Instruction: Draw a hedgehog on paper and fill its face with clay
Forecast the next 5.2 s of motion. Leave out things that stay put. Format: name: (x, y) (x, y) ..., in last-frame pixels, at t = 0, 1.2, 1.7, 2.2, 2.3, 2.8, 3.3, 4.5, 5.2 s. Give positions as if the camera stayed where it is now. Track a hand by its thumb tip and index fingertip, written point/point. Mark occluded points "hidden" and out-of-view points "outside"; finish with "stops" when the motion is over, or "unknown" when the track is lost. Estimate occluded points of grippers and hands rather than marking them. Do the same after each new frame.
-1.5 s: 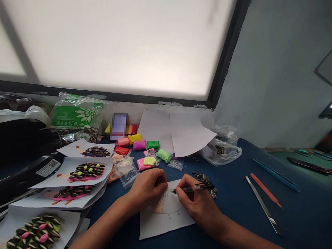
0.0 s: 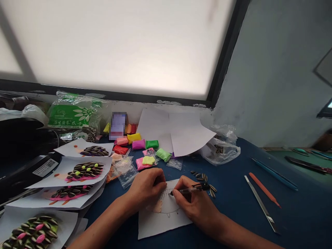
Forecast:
black pen: (189, 190) (191, 187) (191, 188) (194, 185) (193, 185) (192, 187) (192, 187) (195, 183) (194, 185)
right hand: (174, 190)/(178, 197) (177, 187)/(179, 194) (176, 187)/(180, 195) (179, 185)/(182, 193) (179, 185)/(182, 193) (178, 186)/(181, 193) (177, 186)/(181, 193) (181, 183)/(184, 191) (179, 185)/(183, 192)

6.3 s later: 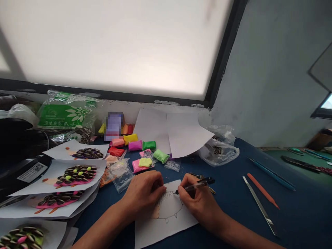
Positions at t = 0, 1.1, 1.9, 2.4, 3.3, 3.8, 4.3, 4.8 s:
black pen: (195, 186) (196, 185) (195, 185) (196, 185) (188, 195) (187, 196) (187, 196) (190, 192)
right hand: (179, 186)/(183, 193) (181, 185)/(186, 193) (181, 187)/(186, 194) (181, 187)/(186, 194) (170, 196)/(174, 203) (168, 198)/(173, 205) (169, 198)/(173, 206) (172, 193)/(178, 201)

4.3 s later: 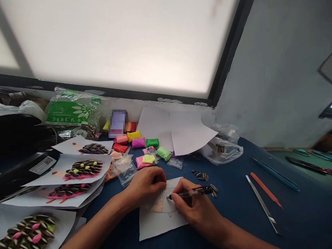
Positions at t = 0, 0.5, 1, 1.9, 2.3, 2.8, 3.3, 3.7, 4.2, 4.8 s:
black pen: (190, 193) (193, 189) (191, 191) (194, 189) (193, 189) (193, 189) (194, 189) stops
right hand: (172, 194)/(177, 201) (175, 189)/(181, 197) (174, 192)/(178, 198) (177, 189)/(182, 197) (176, 189)/(181, 196) (177, 189)/(181, 196) (177, 189)/(182, 197) (180, 186)/(184, 194) (179, 188)/(184, 195) (179, 189)/(184, 197)

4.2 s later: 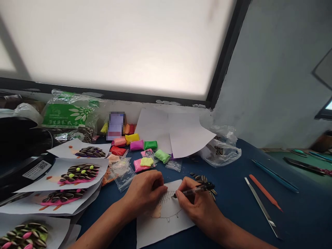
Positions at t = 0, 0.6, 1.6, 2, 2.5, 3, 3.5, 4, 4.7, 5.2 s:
black pen: (193, 191) (193, 191) (194, 189) (194, 189) (197, 186) stops
right hand: (178, 191)/(182, 198) (177, 193)/(183, 200) (179, 189)/(183, 198) (180, 190)/(184, 198) (182, 187)/(187, 195) (181, 187)/(186, 195) (181, 188)/(185, 196) (183, 185)/(189, 193) stops

